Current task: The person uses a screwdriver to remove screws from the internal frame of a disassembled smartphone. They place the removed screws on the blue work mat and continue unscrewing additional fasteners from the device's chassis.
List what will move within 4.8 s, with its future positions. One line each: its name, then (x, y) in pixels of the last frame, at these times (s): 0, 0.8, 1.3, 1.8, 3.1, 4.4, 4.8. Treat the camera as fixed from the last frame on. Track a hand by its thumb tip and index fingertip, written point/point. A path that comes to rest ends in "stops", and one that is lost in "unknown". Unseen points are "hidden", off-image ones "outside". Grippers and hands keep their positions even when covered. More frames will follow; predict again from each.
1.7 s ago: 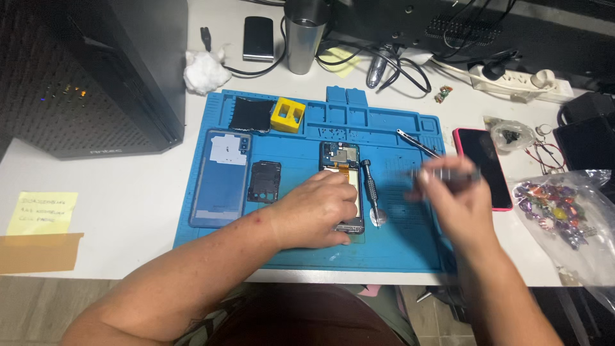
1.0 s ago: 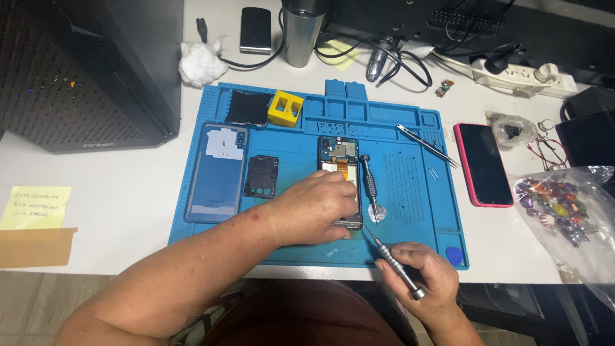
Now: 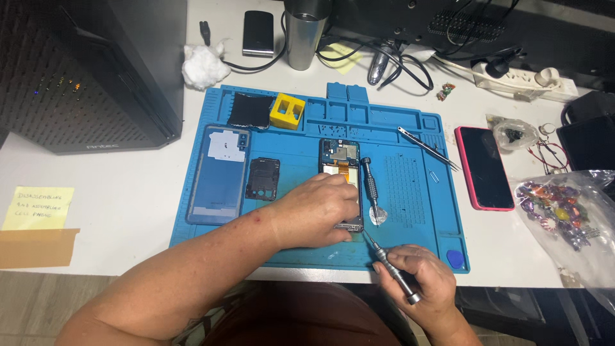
silver precision screwdriver: (393, 269) (393, 271) (396, 267) (399, 230) (392, 210) (390, 216) (395, 215)
left hand: (350, 240)/(346, 221) (352, 239)/(357, 231) (354, 235)/(350, 231) (356, 236)/(363, 228) (378, 228)/(377, 227) stops
right hand: (376, 266)/(391, 262) (374, 268)/(392, 263) (380, 266)/(393, 255) (381, 235)/(383, 226) (367, 230)/(375, 206) (376, 230)/(372, 212) (370, 240)/(376, 214)

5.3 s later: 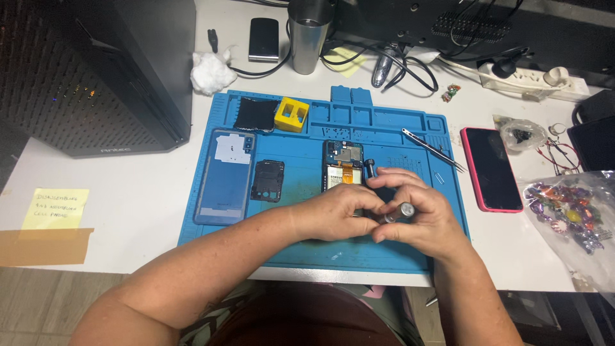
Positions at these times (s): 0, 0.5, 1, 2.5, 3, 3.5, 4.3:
silver precision screwdriver: (396, 213) (397, 212) (398, 206) (406, 126) (416, 128) (384, 215) (391, 219)
left hand: (382, 232)/(384, 224) (382, 232)/(384, 220) (371, 215)/(380, 210) (332, 222)/(336, 227) (326, 222)/(330, 223) (310, 218)/(324, 210) (315, 225)/(330, 225)
right hand: (373, 241)/(382, 215) (372, 238)/(378, 212) (381, 230)/(386, 207) (398, 125)/(398, 122) (408, 123)/(408, 122) (374, 219)/(375, 207) (384, 223)/(387, 212)

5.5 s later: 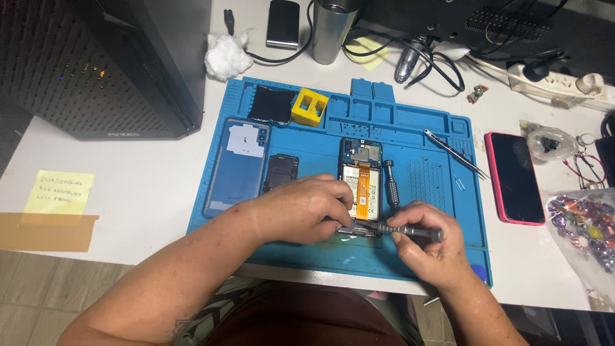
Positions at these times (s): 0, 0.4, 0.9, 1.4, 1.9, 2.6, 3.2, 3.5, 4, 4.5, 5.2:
silver precision screwdriver: (405, 231) (403, 228) (403, 222) (399, 224) (399, 225) (401, 237) (395, 253) (399, 250) (400, 246) (401, 246) (404, 237)
left hand: (337, 222)/(351, 228) (338, 222)/(360, 222) stops
right hand: (395, 233)/(393, 226) (395, 233)/(393, 224) (396, 225)/(394, 217) (393, 227)/(391, 218) (393, 228)/(392, 218) (393, 240)/(394, 230) (387, 259)/(397, 245) (391, 256)/(398, 242) (392, 253)/(398, 238) (393, 252)/(400, 239) (401, 243)/(402, 234)

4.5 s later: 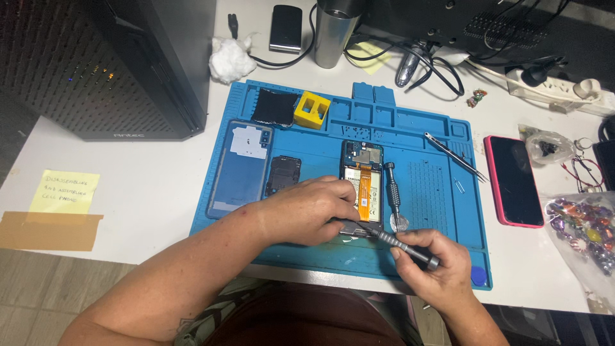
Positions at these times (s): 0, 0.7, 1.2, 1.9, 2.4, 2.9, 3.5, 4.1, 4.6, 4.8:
silver precision screwdriver: (403, 247) (405, 238) (404, 240) (405, 242) (404, 242) (398, 212) (383, 208) (386, 202) (389, 201) (386, 197)
left hand: (340, 224)/(362, 221) (340, 224)/(361, 220) (341, 225)/(360, 220) (339, 222)/(361, 224) (341, 228)/(352, 224) (339, 218)/(352, 223) (362, 223)/(370, 210) (370, 218)/(376, 216) (366, 212)/(369, 213) (368, 216)/(370, 215)
right hand: (395, 253)/(401, 240) (402, 244)/(403, 235) (400, 245)/(401, 237) (398, 247)/(401, 238) (396, 246)/(400, 236) (388, 218)/(391, 206) (359, 210)/(370, 203) (376, 211)/(368, 200) (374, 217)/(372, 199) (372, 211)/(368, 200)

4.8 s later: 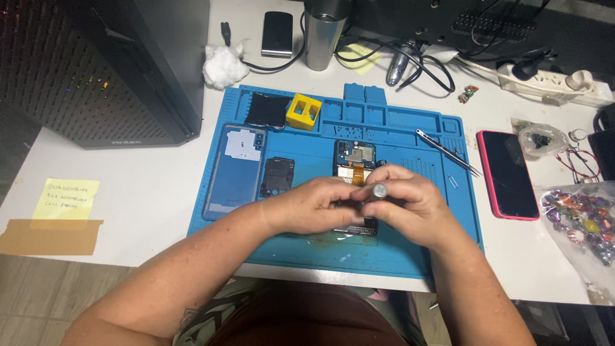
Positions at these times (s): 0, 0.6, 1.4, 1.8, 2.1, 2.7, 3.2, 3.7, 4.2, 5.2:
silver precision screwdriver: (375, 195) (374, 201) (377, 199) (369, 200) (377, 203) (380, 201) (372, 198) (369, 196) (384, 198) (417, 136)
left hand: (359, 215)/(362, 214) (365, 223)/(370, 214) (366, 218)/(365, 211) (366, 222)/(367, 210) (363, 217)/(363, 218) (366, 220)/(363, 214) (365, 222)/(364, 207) (365, 222)/(365, 215) (363, 216)/(363, 218) (341, 225)/(342, 230)
right hand: (362, 210)/(357, 199) (362, 212)/(365, 206) (351, 222)/(362, 199) (354, 215)/(371, 211) (353, 219)/(369, 201) (350, 224)/(361, 202) (349, 216)/(372, 209) (354, 213)/(369, 209) (361, 217)/(369, 202) (396, 137)/(396, 129)

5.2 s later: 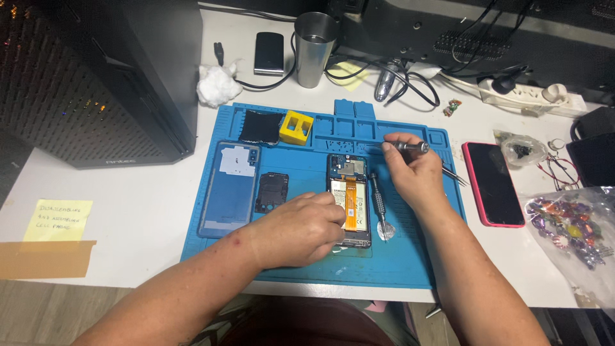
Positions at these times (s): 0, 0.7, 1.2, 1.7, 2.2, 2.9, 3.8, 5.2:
silver precision screwdriver: (406, 148) (400, 152) (394, 193) (373, 216) (371, 215) (372, 214) (375, 219) (375, 228)
left hand: (336, 237)/(337, 241) (334, 237)/(335, 241) (315, 213)/(319, 216) (317, 224)/(325, 221) (318, 225)/(326, 224) (319, 234)/(334, 233) (319, 233)/(333, 234) (314, 232)/(331, 232)
right hand: (386, 150)/(386, 142) (382, 152)/(381, 145) (384, 193)/(381, 185) (366, 221)/(361, 213) (364, 218)/(359, 212) (362, 218)/(358, 212) (361, 224)/(361, 214) (359, 233)/(362, 223)

